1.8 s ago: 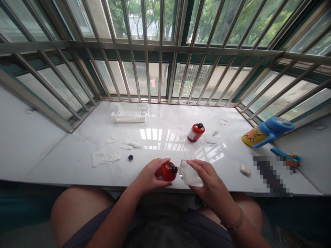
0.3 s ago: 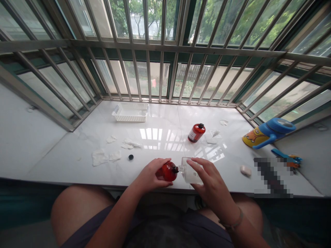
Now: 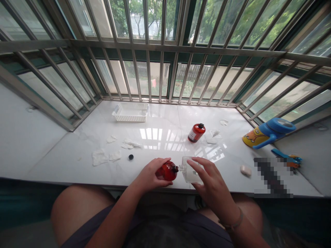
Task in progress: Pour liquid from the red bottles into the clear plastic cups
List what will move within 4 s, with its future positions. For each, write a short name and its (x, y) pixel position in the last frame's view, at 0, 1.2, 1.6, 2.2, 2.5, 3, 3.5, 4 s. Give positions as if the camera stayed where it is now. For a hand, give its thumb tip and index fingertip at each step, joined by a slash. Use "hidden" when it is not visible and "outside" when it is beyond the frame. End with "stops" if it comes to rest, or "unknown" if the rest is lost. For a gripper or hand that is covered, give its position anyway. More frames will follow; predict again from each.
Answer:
clear square bottle: (192, 170) (193, 168) (193, 168) (193, 168) (192, 167) (190, 167) (188, 166) (186, 164)
right hand: (200, 178)/(188, 161) (203, 176)/(189, 161) (202, 174)/(189, 162) (202, 173)/(188, 162) (201, 173)/(186, 162) (198, 172)/(183, 162) (196, 169)/(180, 161) (194, 168)/(179, 160)

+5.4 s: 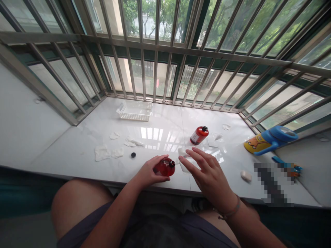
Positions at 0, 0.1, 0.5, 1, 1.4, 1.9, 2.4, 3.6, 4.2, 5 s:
right hand: (195, 164)/(181, 159) (196, 164)/(180, 159) (196, 164)/(180, 158) (195, 164)/(180, 159) (194, 164)/(179, 159) (194, 164)/(178, 159) (192, 164)/(177, 160) (188, 164)/(183, 153) (194, 160)/(185, 153) (193, 160)/(183, 152)

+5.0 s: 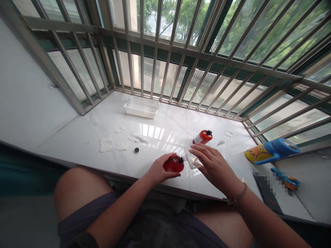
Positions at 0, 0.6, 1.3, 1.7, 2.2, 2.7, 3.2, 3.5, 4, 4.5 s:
red bottle: (175, 164) (175, 164) (175, 164) (174, 164) (175, 164) (175, 163) (196, 155) (203, 157) (204, 160) (204, 160)
clear square bottle: (194, 157) (193, 156) (193, 155) (193, 155) (193, 155) (197, 161) (221, 166) (227, 165) (221, 162) (221, 162)
right hand: (197, 161)/(189, 151) (200, 158)/(188, 151) (201, 159)/(188, 153) (201, 158)/(188, 154) (201, 158)/(186, 154) (195, 164)/(196, 150) (215, 167)/(224, 161) (222, 167)/(232, 161) (218, 165)/(225, 160) (228, 177)/(238, 170)

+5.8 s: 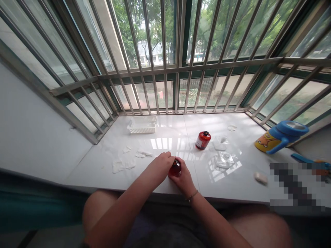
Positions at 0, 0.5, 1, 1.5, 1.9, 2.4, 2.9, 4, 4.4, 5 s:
left hand: (168, 166)/(174, 165) (176, 166)/(180, 162) (173, 167)/(180, 159) (175, 167)/(176, 159) (178, 164)/(174, 161) (180, 166)/(179, 160) (180, 168)/(175, 160) (178, 164)/(172, 162) (180, 166)/(178, 157) (182, 170)/(175, 154)
right hand: (169, 172)/(175, 158) (170, 172)/(175, 158) (169, 173)/(175, 158) (169, 173)/(175, 158) (170, 173)/(175, 158) (170, 173)/(175, 159) (170, 173)/(175, 158) (170, 173)/(175, 158) (171, 175)/(175, 157) (183, 166)/(179, 157)

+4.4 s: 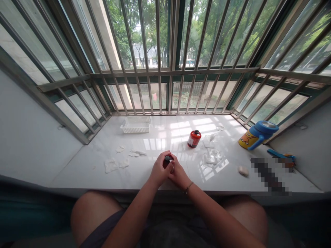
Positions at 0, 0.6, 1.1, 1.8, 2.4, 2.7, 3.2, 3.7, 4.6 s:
red bottle: (168, 163) (170, 163) (169, 163) (170, 163) (170, 163) (173, 164) (194, 152) stops
clear square bottle: (212, 158) (212, 158) (212, 158) (212, 158) (212, 158) (212, 158) (212, 158) (212, 158) (176, 177)
black bottle cap: (168, 158) (168, 159) (168, 158) (168, 159) (168, 158) (178, 156) (196, 145) stops
white pump cap: (141, 153) (141, 153) (141, 153) (141, 153) (141, 153) (141, 153) (141, 154) (144, 154) (171, 168)
left hand: (173, 161)/(171, 153) (175, 166)/(169, 151) (174, 166)/(168, 152) (175, 166)/(169, 152) (174, 165)/(168, 150) (160, 165)/(155, 150) (137, 155)/(142, 150) (142, 153)/(145, 151) (173, 173)/(172, 167)
right hand: (165, 171)/(168, 154) (176, 162)/(172, 153) (175, 167)/(174, 157) (172, 165)/(171, 154) (168, 161)/(169, 160) (178, 157)/(180, 157) (198, 146)/(198, 145) (211, 160)/(211, 150) (173, 186)/(173, 169)

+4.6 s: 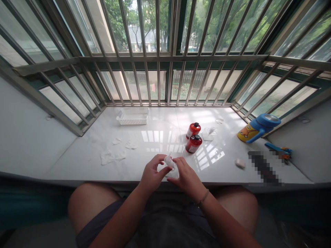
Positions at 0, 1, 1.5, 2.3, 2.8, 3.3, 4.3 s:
clear square bottle: (173, 170) (170, 170) (172, 170) (172, 170) (172, 170) (172, 170) (208, 155)
white pump cap: (169, 161) (170, 165) (172, 166) (172, 166) (172, 166) (172, 166) (212, 149)
left hand: (171, 167)/(170, 160) (171, 175)/(170, 160) (172, 175)/(170, 161) (172, 174)/(170, 160) (172, 175)/(170, 161) (172, 174)/(170, 161) (166, 173)/(167, 175)
right hand: (170, 179)/(170, 162) (171, 176)/(171, 160) (179, 176)/(178, 159) (180, 177)/(180, 159) (180, 177)/(180, 163) (175, 174)/(177, 164) (212, 150)/(218, 151)

